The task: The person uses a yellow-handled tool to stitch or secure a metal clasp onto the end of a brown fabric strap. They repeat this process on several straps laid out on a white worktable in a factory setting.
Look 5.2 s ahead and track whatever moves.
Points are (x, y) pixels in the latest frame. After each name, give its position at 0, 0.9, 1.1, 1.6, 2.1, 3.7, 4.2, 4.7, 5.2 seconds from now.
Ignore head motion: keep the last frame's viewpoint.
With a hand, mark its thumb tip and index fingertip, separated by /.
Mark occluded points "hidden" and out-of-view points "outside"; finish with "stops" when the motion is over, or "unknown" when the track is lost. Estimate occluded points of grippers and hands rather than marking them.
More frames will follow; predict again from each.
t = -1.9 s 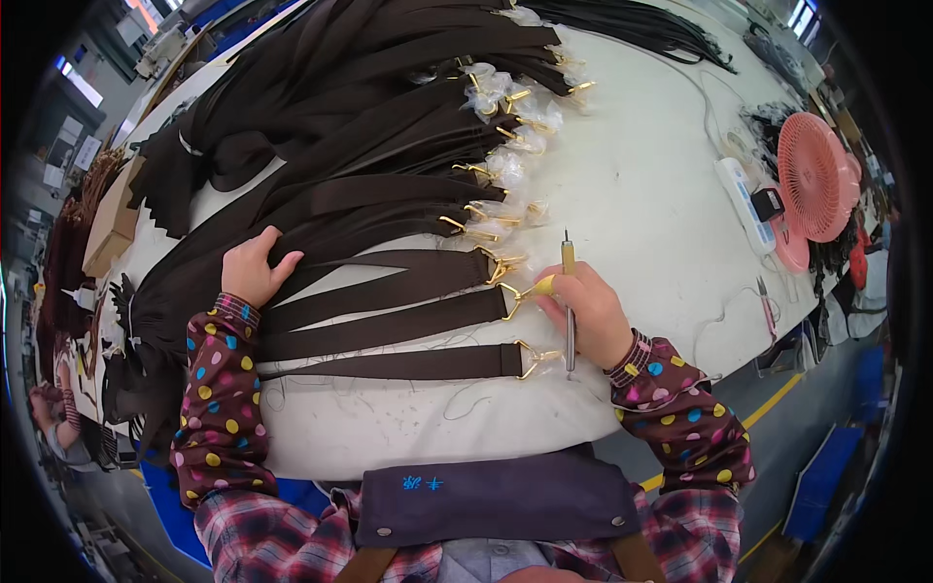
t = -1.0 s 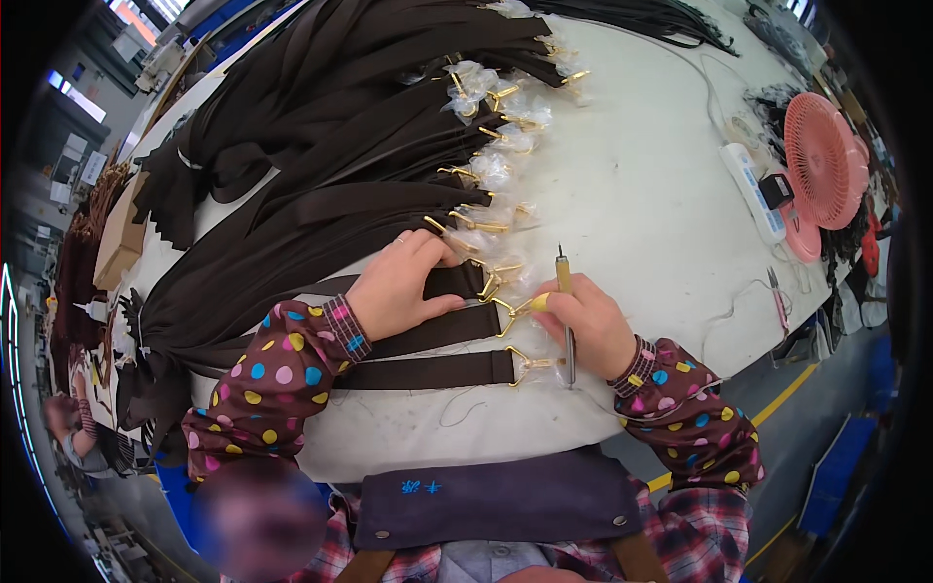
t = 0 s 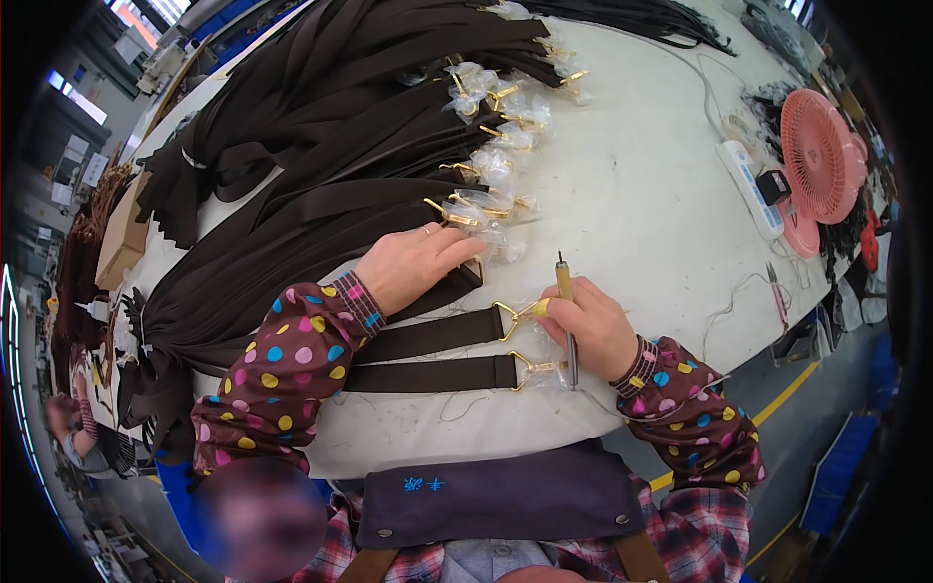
yellow-handled corded metal tool: (567, 318) (553, 285) (552, 237) (532, 238) (532, 240) (513, 325) (530, 296) (563, 292) (564, 315)
brown strap with gold clasp: (440, 291) (446, 314) (447, 317) (448, 318) (448, 319) (433, 328) (426, 305) (425, 290) (425, 290)
brown strap with gold clasp: (452, 262) (452, 268) (450, 267) (448, 268) (448, 268) (462, 257) (437, 198) hidden hidden
bundle of brown straps with clasps: (338, 226) (338, 226) (338, 226) (338, 226) (338, 226) (338, 226) (323, 211) (326, 220) (325, 211)
left hand: (445, 267)/(475, 246) (460, 304)/(460, 221) (462, 303)/(462, 218) (463, 303)/(463, 218) (464, 304)/(462, 218) (454, 271)/(461, 247) (434, 200)/(427, 182) (462, 239)/(476, 226) (445, 247)/(457, 234)
right hand: (550, 322)/(550, 313) (519, 276)/(515, 263) (496, 246)/(492, 248) (482, 250)/(486, 254) (482, 251)/(484, 254) (504, 326)/(494, 319) (508, 290)/(511, 278) (532, 298)/(541, 277) (534, 324)/(545, 309)

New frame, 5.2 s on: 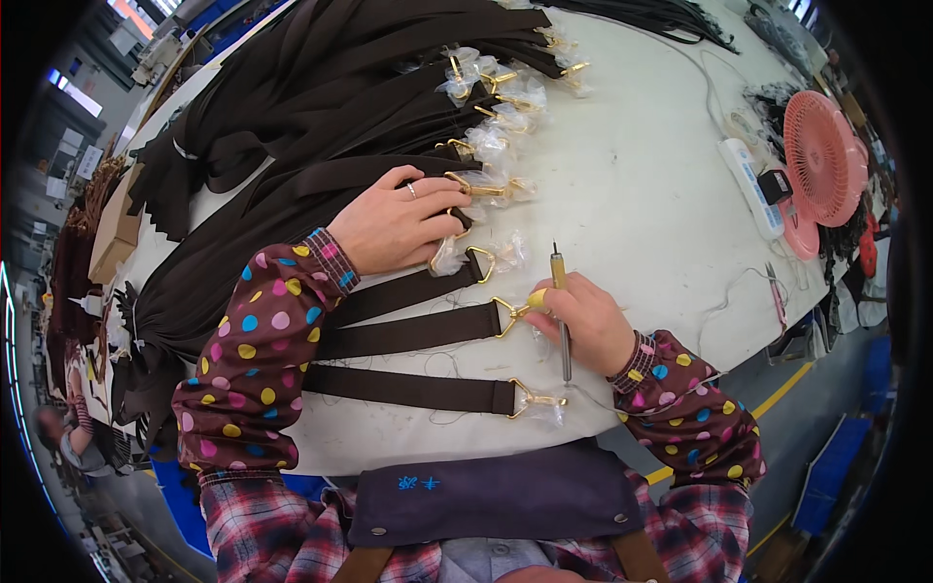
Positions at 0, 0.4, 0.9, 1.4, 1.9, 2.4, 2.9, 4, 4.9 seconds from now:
yellow-handled corded metal tool: (561, 310) (556, 304) (560, 301) (566, 291) (567, 276) (558, 283) (555, 284) (554, 287) (553, 273)
brown strap with gold clasp: (436, 329) (434, 324) (441, 321) (464, 312) stops
brown strap with gold clasp: (415, 287) (415, 287) (451, 271) (420, 248) stops
left hand: (440, 240)/(453, 227) (498, 167)/(481, 137) (471, 275)/(465, 247) (481, 331)/(481, 291) (477, 320)/(470, 310) stops
right hand: (531, 320)/(542, 304) (530, 308)/(540, 296) (532, 310)/(542, 297) (536, 290)/(535, 264) (504, 298)/(520, 290) (502, 302)/(521, 291) (500, 303)/(520, 292) (497, 308)/(517, 295) (497, 286)/(519, 275)

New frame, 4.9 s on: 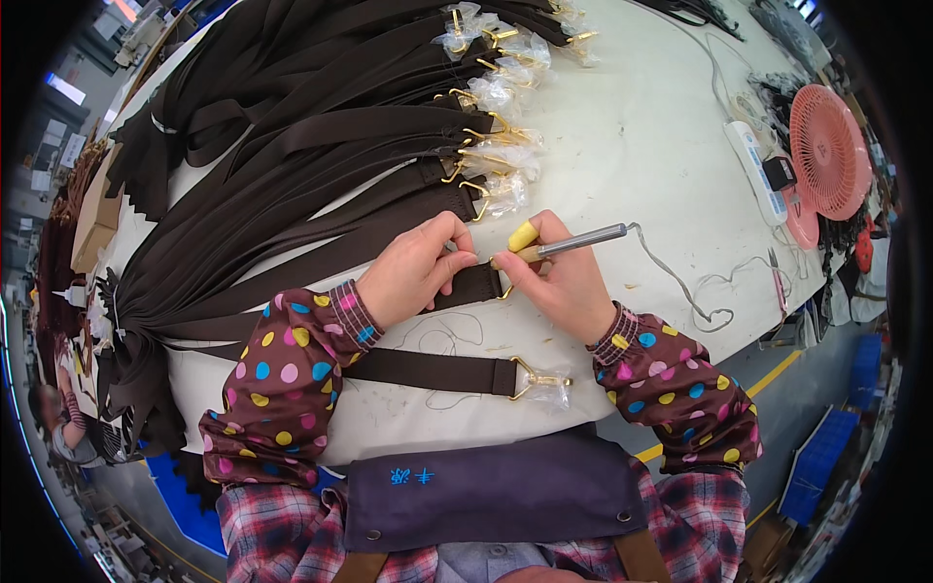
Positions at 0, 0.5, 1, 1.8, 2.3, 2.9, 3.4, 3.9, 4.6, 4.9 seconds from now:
yellow-handled corded metal tool: (557, 248) (553, 247) (553, 245) (544, 246) (541, 246) (587, 251) (558, 266) (553, 269) (567, 257) (561, 260)
right hand: (497, 260)/(520, 249) (496, 262)/(518, 249) (496, 261)/(519, 247) (491, 260)/(509, 248) (491, 260)/(509, 249) (517, 257)/(538, 249) (495, 283)/(514, 269) (494, 283)/(515, 269) (504, 272)/(523, 262) (499, 276)/(517, 265)

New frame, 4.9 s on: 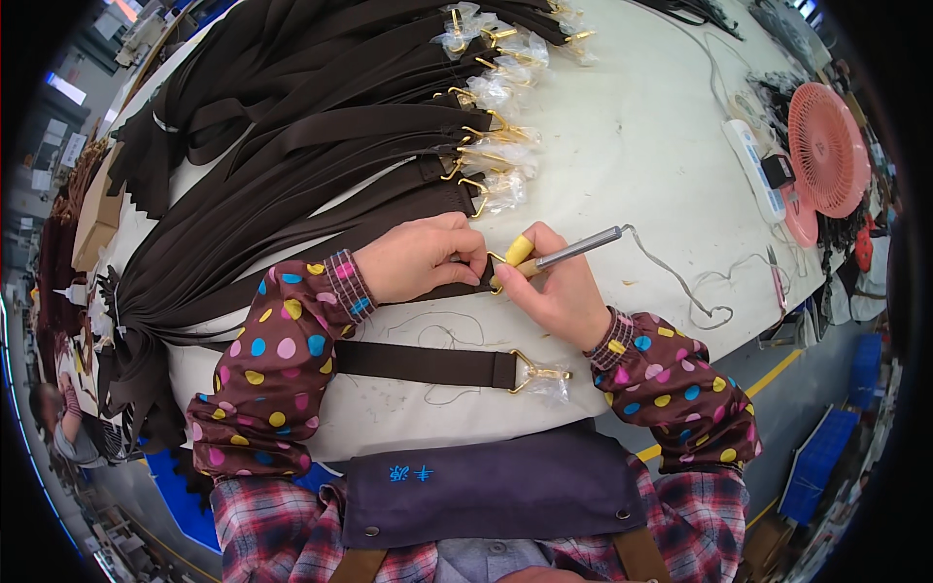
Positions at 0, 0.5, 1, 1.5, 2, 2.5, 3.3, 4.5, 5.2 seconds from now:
yellow-handled corded metal tool: (558, 257) (556, 256) (558, 246) (563, 241) (555, 243) (550, 245) (559, 242) (546, 243) (540, 243)
left hand: (469, 283)/(472, 271) (469, 276)/(472, 265) (468, 253)/(458, 248) (466, 275)/(456, 248) (467, 259)/(458, 253) (466, 257)/(457, 252) (465, 269)/(455, 258) (458, 265)/(450, 260) (458, 262)/(450, 256)
right hand: (497, 272)/(515, 262) (498, 272)/(516, 261) (497, 260)/(517, 252) (500, 251)/(519, 244) (496, 253)/(517, 247) (496, 253)/(517, 247) (500, 251)/(519, 243) (489, 252)/(509, 245) (489, 255)/(509, 245)

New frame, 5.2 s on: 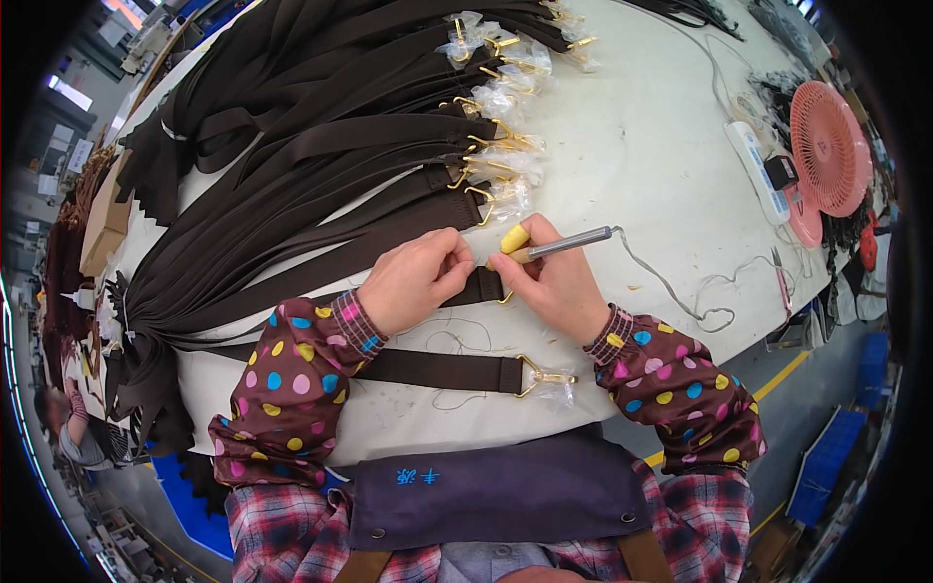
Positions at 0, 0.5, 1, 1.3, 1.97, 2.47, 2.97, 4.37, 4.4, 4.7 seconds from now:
yellow-handled corded metal tool: (545, 249) (578, 249) (574, 262) (562, 251) (553, 252) (550, 252) (554, 249) (548, 229) stops
brown strap with gold clasp: (464, 291) (444, 338) stops
brown strap with gold clasp: (418, 222) (423, 221) (451, 273) stops
left hand: (464, 269)/(456, 263) (428, 269)/(431, 230) (460, 294)/(459, 250) (467, 292)/(466, 272) (466, 279)/(455, 270) (465, 278)/(456, 269) (466, 277)/(454, 269) (458, 247)/(448, 245) stops
right hand: (495, 262)/(515, 252) (519, 256)/(537, 248) (512, 269)/(527, 259) (506, 263)/(520, 252) (496, 268)/(519, 254) (494, 269)/(519, 255) (494, 268)/(516, 255) (491, 243)/(509, 233) stops

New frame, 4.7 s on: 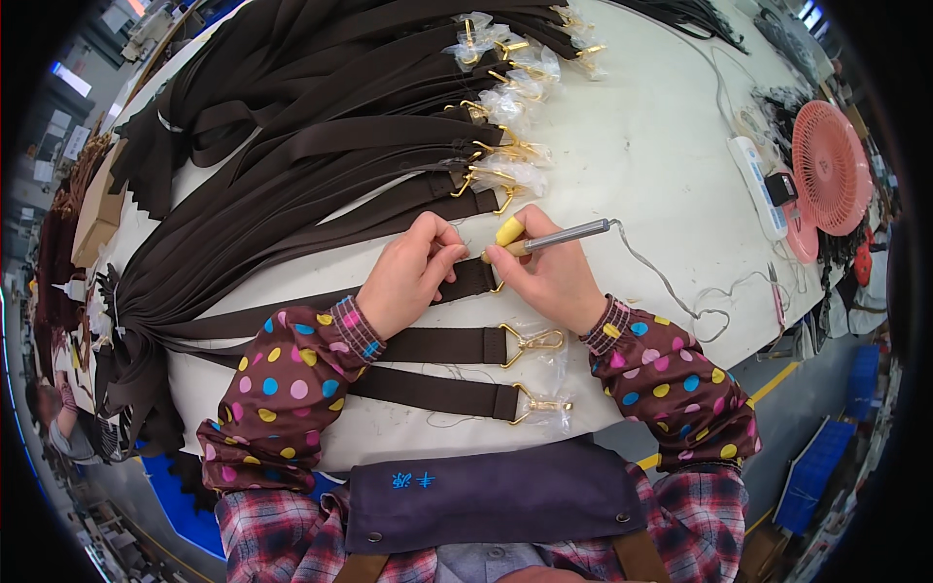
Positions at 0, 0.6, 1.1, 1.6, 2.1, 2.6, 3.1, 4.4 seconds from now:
yellow-handled corded metal tool: (544, 240) (539, 240) (545, 236) (538, 238) (537, 240) (572, 232) (556, 263) (553, 263)
left hand: (461, 250)/(451, 248) (461, 250)/(450, 246) (459, 262)/(448, 253) (459, 257)/(444, 251) (455, 253)/(443, 247) (446, 285)/(425, 262) (461, 303)/(451, 282) (462, 270)/(451, 268)
right hand: (487, 254)/(507, 244) (490, 253)/(506, 243) (487, 251)/(506, 240) (486, 254)/(502, 244) (484, 254)/(502, 244) (507, 236)/(524, 226) (491, 277)/(512, 267) (491, 276)/(512, 265)

